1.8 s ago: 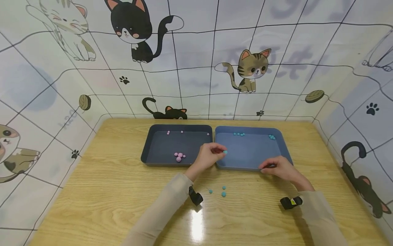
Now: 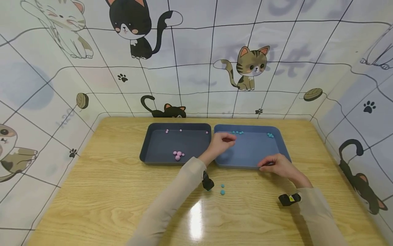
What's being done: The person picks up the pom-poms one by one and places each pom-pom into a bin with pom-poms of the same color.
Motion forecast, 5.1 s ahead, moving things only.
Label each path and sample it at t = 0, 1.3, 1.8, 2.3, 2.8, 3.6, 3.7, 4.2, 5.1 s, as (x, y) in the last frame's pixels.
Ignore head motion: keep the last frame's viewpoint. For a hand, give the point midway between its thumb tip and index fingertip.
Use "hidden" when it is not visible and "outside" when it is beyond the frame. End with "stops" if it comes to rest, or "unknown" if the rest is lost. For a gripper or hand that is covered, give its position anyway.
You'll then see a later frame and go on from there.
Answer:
small teal pom-pom: (208, 189) (208, 189) (208, 189) (209, 189) (210, 190) (219, 171) (221, 165) (225, 148) hidden
left hand: (238, 140) (220, 172) (216, 184) (215, 188) (214, 189) (223, 171) (225, 165) (228, 148) (236, 138)

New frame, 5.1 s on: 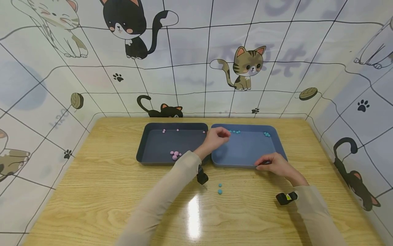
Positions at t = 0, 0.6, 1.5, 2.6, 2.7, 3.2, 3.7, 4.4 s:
small teal pom-pom: (220, 184) (220, 184) (220, 184) hidden hidden (220, 185) (221, 184) (229, 168)
left hand: (232, 137) (231, 140) (229, 163) (226, 184) (226, 185) (225, 186) (226, 183) (233, 168)

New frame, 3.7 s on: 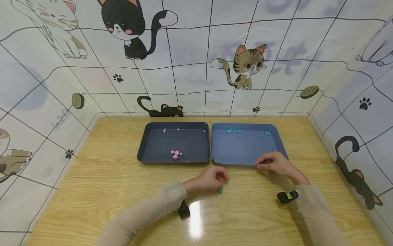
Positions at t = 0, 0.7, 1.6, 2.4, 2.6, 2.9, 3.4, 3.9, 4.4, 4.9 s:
small teal pom-pom: (222, 183) (230, 168) hidden hidden hidden hidden hidden hidden hidden hidden
left hand: (227, 183) (233, 167) (238, 143) (238, 153) (237, 158) (235, 167) (230, 180) (228, 188) stops

